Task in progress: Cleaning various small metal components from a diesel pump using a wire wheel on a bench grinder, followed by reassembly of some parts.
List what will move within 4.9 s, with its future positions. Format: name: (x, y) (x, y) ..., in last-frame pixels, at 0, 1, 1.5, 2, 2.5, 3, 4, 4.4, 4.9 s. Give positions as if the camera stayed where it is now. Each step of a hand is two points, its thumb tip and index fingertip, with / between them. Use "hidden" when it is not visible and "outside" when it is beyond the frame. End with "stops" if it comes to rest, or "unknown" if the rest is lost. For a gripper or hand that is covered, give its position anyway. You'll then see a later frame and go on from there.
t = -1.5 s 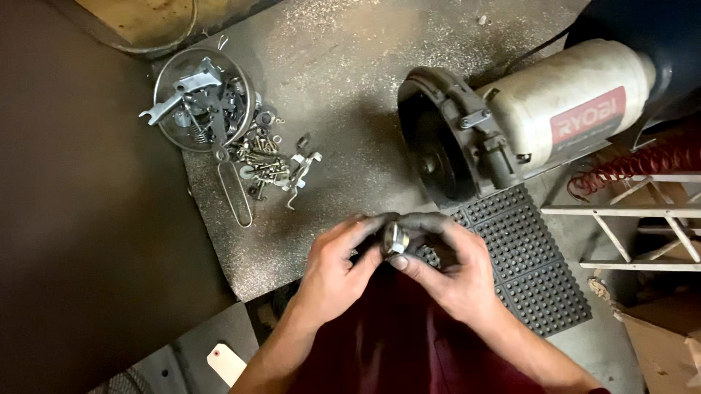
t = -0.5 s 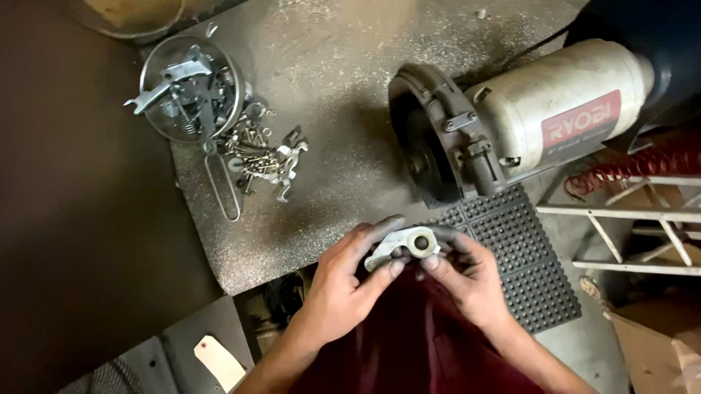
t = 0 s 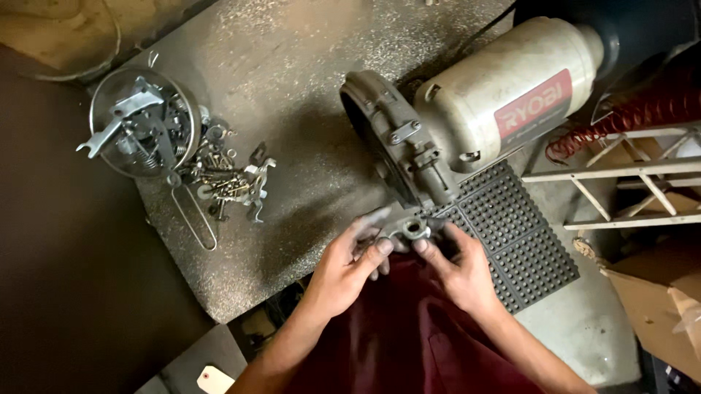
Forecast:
curved metal lever with bushing: (399, 224) (399, 212) (397, 215) (393, 220) (393, 221) (405, 210) (404, 209) (426, 213) (439, 212)
left hand: (387, 243)/(388, 214) (396, 218)/(403, 213) (377, 225)/(384, 240) (373, 234)/(381, 248) (374, 237)/(384, 250) (385, 214)/(392, 231) (377, 213)/(391, 227) (399, 209)/(412, 224) (413, 209)/(424, 225)
right hand: (417, 243)/(419, 232) (423, 213)/(425, 214) (410, 216)/(411, 221) (410, 219)/(403, 232) (410, 219)/(406, 230) (422, 210)/(420, 205) (414, 221)/(417, 224) (440, 227)/(441, 217) (451, 230)/(451, 224)

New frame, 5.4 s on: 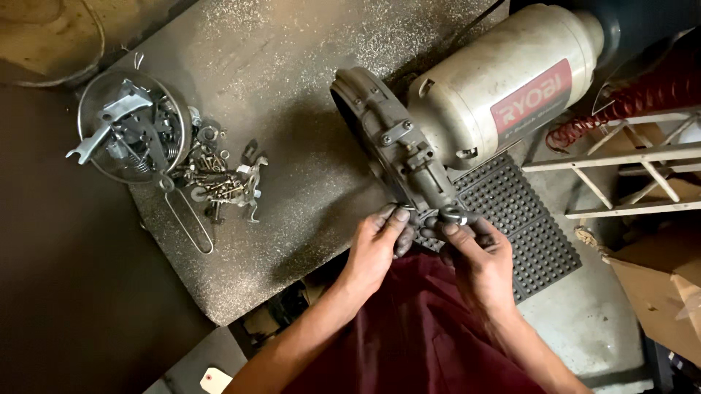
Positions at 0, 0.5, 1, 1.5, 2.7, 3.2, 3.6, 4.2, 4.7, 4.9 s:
curved metal lever with bushing: (433, 212) (429, 214) (404, 209) (389, 201) (386, 200) (400, 205) (436, 215) (433, 214) (454, 239) (453, 246)
left hand: (408, 208)/(419, 222) (404, 207)/(415, 222) (379, 213)/(391, 226) (367, 208)/(379, 220) (362, 207)/(374, 217) (382, 208)/(394, 221) (408, 208)/(418, 222) (404, 204)/(412, 218) (417, 258)/(434, 255) (415, 268)/(430, 268)
right hand: (444, 223)/(446, 214) (443, 223)/(440, 214) (416, 224)/(413, 217) (401, 215)/(399, 220) (397, 209)/(401, 223) (422, 226)/(430, 237) (446, 226)/(443, 216) (443, 222)/(442, 217) (472, 272)/(472, 238) (471, 280)/(470, 238)

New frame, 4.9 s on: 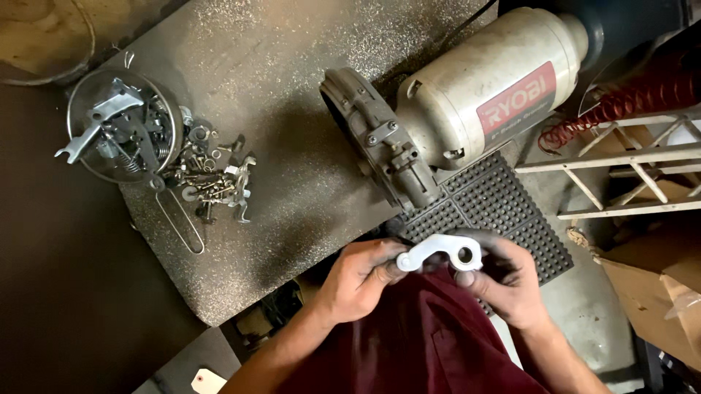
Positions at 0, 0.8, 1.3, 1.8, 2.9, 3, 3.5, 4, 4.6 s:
curved metal lever with bushing: (440, 245) (396, 218) (396, 239) (361, 255) (411, 224) (413, 223) (419, 223) (424, 216) (426, 213)
left hand: (402, 267)/(417, 267) (365, 227)/(381, 238) (381, 268)/(376, 233) (342, 251)/(344, 245) (404, 216)/(408, 218) (409, 210)/(407, 222) (409, 225)/(415, 232) (415, 216)/(421, 223) (418, 217)/(429, 219)
right hand: (459, 278)/(458, 237) (410, 238)/(399, 221) (422, 240)/(403, 259) (379, 282)/(372, 234) (421, 233)/(412, 239) (423, 228)/(412, 235) (433, 220)/(436, 230) (439, 208)/(440, 216) (436, 209)/(441, 224)

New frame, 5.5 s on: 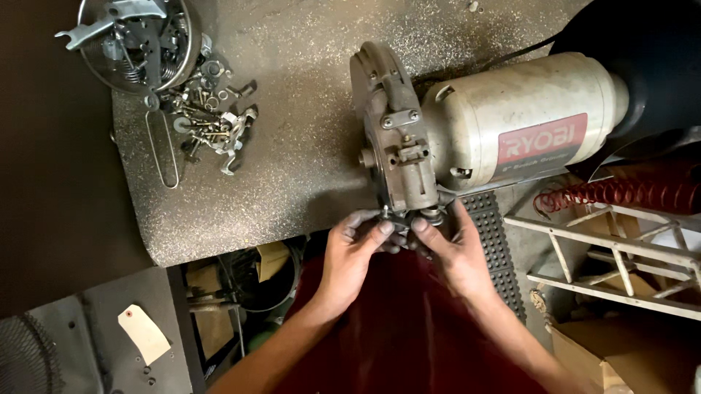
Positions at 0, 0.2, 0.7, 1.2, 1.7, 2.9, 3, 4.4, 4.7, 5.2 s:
curved metal lever with bushing: (411, 219) (410, 219) (404, 215) (405, 217) (411, 217) (425, 214) (425, 214) (413, 220) (406, 219) (408, 217)
left hand: (391, 224)/(392, 217) (396, 225)/(395, 221) (387, 224)/(389, 229) (389, 225)/(387, 229) (394, 224)/(396, 228) (400, 218)/(402, 222) (401, 216)/(404, 220) (386, 230)/(388, 231) (375, 218)/(383, 222) (375, 211)/(379, 220)
right hand: (418, 218)/(422, 200) (424, 209)/(420, 202) (427, 205)/(423, 211) (428, 207)/(428, 194) (433, 204)/(432, 191) (430, 221)/(449, 208) (435, 219)/(455, 208) (429, 222)/(438, 203) (411, 229)/(430, 199) (424, 211)/(442, 193)

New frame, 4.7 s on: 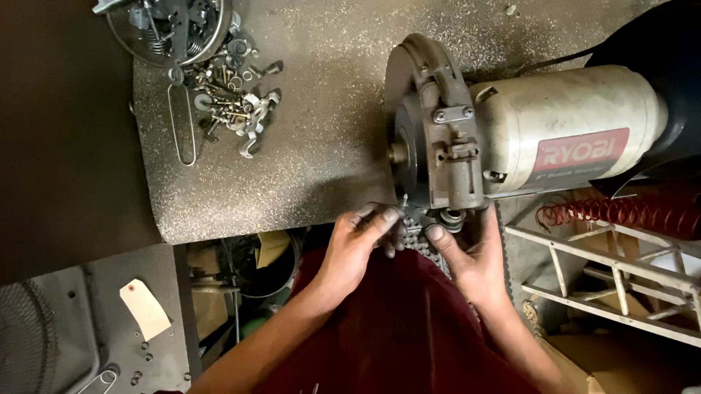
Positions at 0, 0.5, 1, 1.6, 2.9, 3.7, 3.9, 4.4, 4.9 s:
curved metal lever with bushing: (429, 217) (432, 215) (428, 211) (425, 209) (432, 213) (437, 214) (438, 215) (433, 223) (423, 238)
left hand: (399, 213)/(406, 218) (399, 206)/(402, 215) (407, 210)/(406, 217) (407, 209)/(403, 215) (402, 205)/(398, 216) (422, 214)/(421, 214) (420, 215)/(418, 215) (405, 233)/(408, 233) (413, 252)/(417, 255)
right hand: (433, 227)/(455, 199) (451, 210)/(470, 194) (455, 210)/(458, 210) (441, 204)/(455, 211) (460, 221)/(469, 205) (457, 223)/(467, 212) (458, 225)/(471, 210) (465, 227)/(476, 206) (438, 242)/(437, 220)

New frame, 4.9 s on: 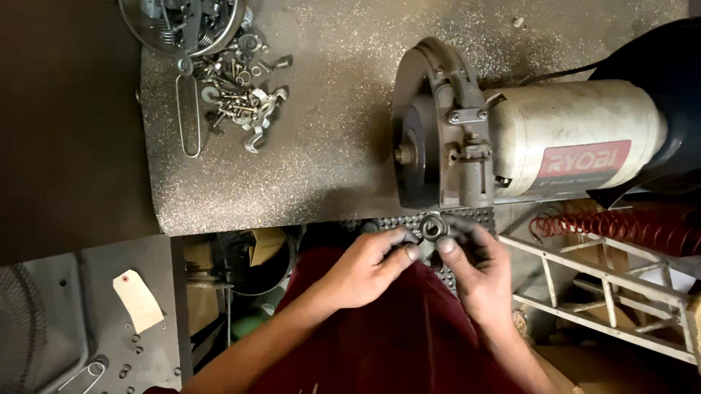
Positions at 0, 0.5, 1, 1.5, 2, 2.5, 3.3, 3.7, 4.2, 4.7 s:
curved metal lever with bushing: (427, 238) (426, 228) (419, 228) (422, 226) (412, 220) (410, 218) (416, 217) (407, 209) (380, 227) (358, 251)
left hand: (419, 250)/(422, 254) (418, 243)/(420, 254) (416, 246)/(415, 260) (416, 239)/(425, 255) (408, 234)/(414, 242) (410, 215)/(414, 227) (422, 223)/(418, 228) (418, 209)/(416, 220) (379, 258)/(387, 262) (351, 281)/(352, 263)
right hand: (442, 242)/(441, 221) (434, 232)/(434, 239) (422, 245)/(426, 225) (422, 241)/(424, 225) (413, 238)/(413, 223) (427, 234)/(417, 228) (419, 230)/(420, 234) (418, 222)/(424, 231) (384, 252)/(382, 252) (373, 263)/(367, 246)

